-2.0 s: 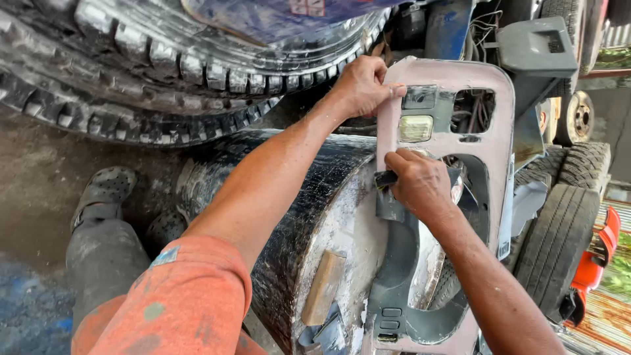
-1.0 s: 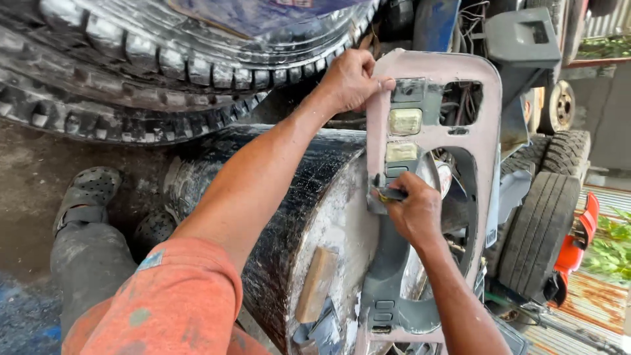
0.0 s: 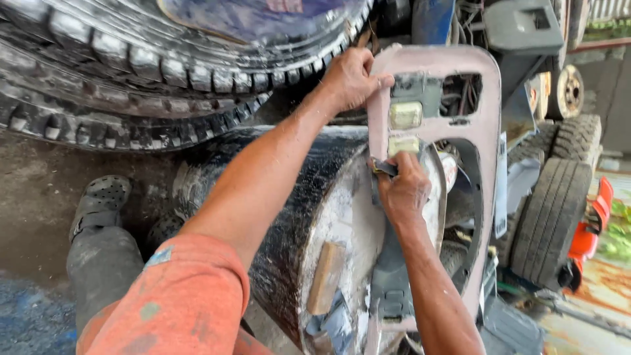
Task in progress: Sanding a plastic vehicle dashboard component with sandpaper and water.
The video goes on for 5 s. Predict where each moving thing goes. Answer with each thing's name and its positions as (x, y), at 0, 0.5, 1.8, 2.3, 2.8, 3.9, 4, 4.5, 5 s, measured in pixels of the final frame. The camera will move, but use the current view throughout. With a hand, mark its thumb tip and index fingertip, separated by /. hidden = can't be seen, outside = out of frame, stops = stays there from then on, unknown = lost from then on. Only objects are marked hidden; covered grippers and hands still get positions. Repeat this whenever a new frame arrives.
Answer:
folded black sandpaper: (384, 168) (392, 171) (377, 104) (377, 127) (383, 93) (360, 107) (358, 108) (353, 93) (342, 104)
left hand: (391, 81)/(369, 79) (388, 94)/(367, 90) (373, 91)/(365, 114) (379, 152)/(373, 137) (377, 150)/(369, 137) (370, 149)/(358, 137) (371, 149)/(358, 136) (366, 139)/(351, 126) (360, 142)/(344, 117)
right hand: (377, 166)/(391, 167) (378, 159)/(397, 161) (370, 97)/(381, 93) (373, 113)/(383, 112) (387, 98)/(390, 91) (380, 76)/(384, 76) (375, 93)/(374, 88) (355, 95)/(359, 87) (350, 104)/(354, 93)

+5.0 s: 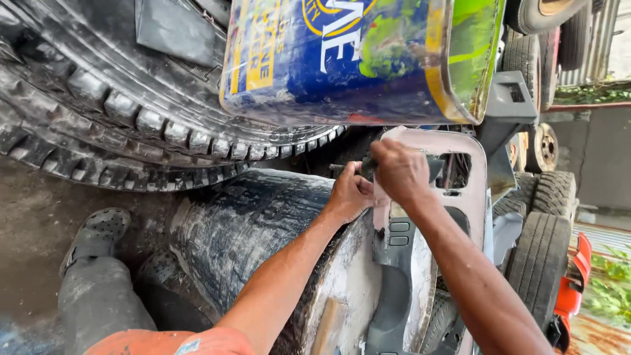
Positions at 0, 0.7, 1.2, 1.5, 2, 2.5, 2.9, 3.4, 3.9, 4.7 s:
folded black sandpaper: (370, 164) (382, 160) (469, 324) outside outside (413, 142) outside outside (411, 145) outside
left hand: (384, 194)/(369, 169) (384, 199)/(362, 151) (367, 188)/(358, 166) (368, 179)/(357, 162) (359, 298)/(354, 296) (392, 154)/(385, 123) outside outside (389, 187)/(428, 169) outside
right hand: (377, 163)/(382, 155) (384, 161)/(389, 160) (454, 311)/(465, 312) outside outside outside/(459, 346) outside outside outside outside

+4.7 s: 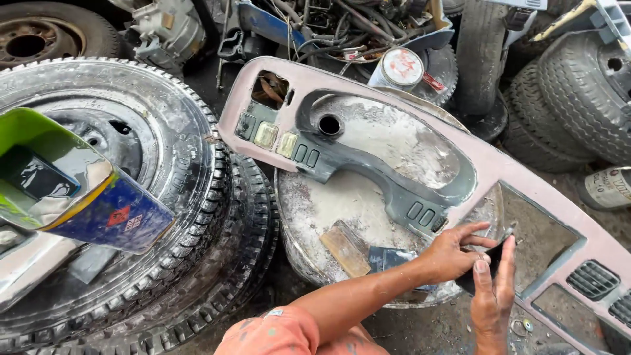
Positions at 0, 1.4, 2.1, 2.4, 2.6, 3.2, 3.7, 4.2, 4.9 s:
folded black sandpaper: (485, 266) (359, 71) (339, 48) (335, 45) (349, 49) (346, 61) (334, 39) (316, 45) (278, 89)
left hand: (478, 258)/(490, 223) (431, 204)/(408, 187) (428, 205)/(407, 187) (426, 201)/(405, 182) (427, 201)/(406, 182) (428, 198)/(407, 178) (432, 195)/(409, 177) (432, 193)/(410, 175) (435, 189)/(414, 172)
right hand: (480, 262)/(510, 240) (346, 82)/(356, 71) (332, 60)/(349, 52) (326, 58)/(342, 49) (325, 57)/(342, 49) (324, 68)/(341, 56) (322, 54)/(334, 44) (305, 56)/(313, 42) (278, 94)/(281, 78)

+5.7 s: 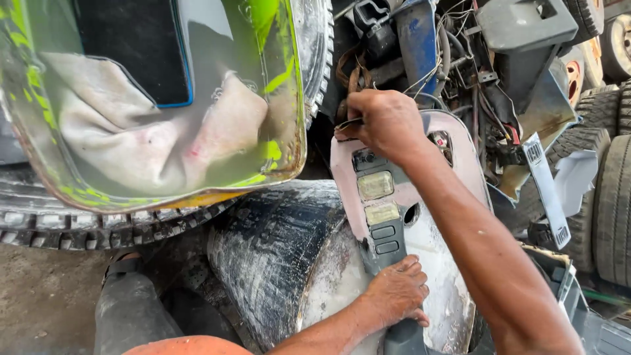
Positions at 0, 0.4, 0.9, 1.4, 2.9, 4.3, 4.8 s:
folded black sandpaper: (349, 127) (373, 126) (440, 109) (378, 127) (430, 110) (459, 146) (431, 167)
right hand: (356, 124)/(369, 115) (386, 121)/(394, 110) (406, 122)/(431, 111) (371, 132)/(388, 119) (394, 126)/(416, 119) (437, 145)/(464, 147) (418, 153)/(442, 168)

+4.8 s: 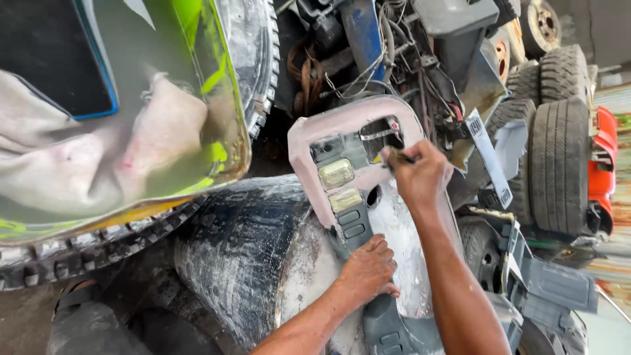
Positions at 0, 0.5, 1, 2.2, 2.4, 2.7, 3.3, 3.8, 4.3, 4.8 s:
folded black sandpaper: (399, 157) (398, 167) (396, 178) (383, 189) (381, 197) (385, 194) (377, 174) (367, 171) (360, 166) (363, 162)
left hand: (395, 297)/(383, 267) (396, 301)/(386, 269) (396, 299)/(386, 271) (395, 302)/(387, 267) (392, 302)/(388, 263) (394, 301)/(386, 269) (391, 301)/(384, 267) (386, 296)/(379, 263) (383, 302)/(393, 245) (381, 296)/(391, 240)
right hand: (386, 144)/(409, 157) (383, 156)/(402, 169) (383, 163)/(402, 176) (369, 179)/(389, 192) (373, 180)/(391, 192) (374, 179)/(392, 188) (360, 166)/(380, 177) (350, 162)/(370, 171) (345, 159)/(365, 171) (347, 154)/(365, 166)

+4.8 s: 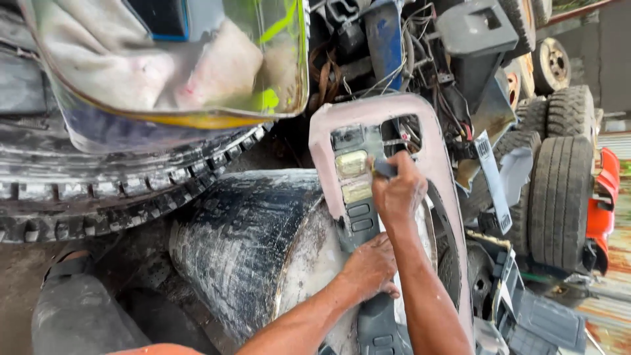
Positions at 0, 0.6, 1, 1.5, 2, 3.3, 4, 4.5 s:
folded black sandpaper: (385, 169) (466, 184) (441, 155) (439, 163) (444, 180) (455, 230) (459, 300) (458, 283)
left hand: (393, 303)/(405, 247) (389, 294)/(380, 265) (389, 294)/(379, 264) (388, 292)/(379, 261) (388, 287)/(380, 257) (382, 289)/(374, 259) (380, 292)/(374, 261) (378, 295)/(372, 261)
right hand: (369, 161)/(386, 173) (447, 180)/(459, 184) (423, 164)/(441, 167) (420, 168)/(437, 169) (423, 175)/(444, 177) (432, 218)/(444, 222) (441, 287)/(450, 289) (435, 269)/(447, 277)

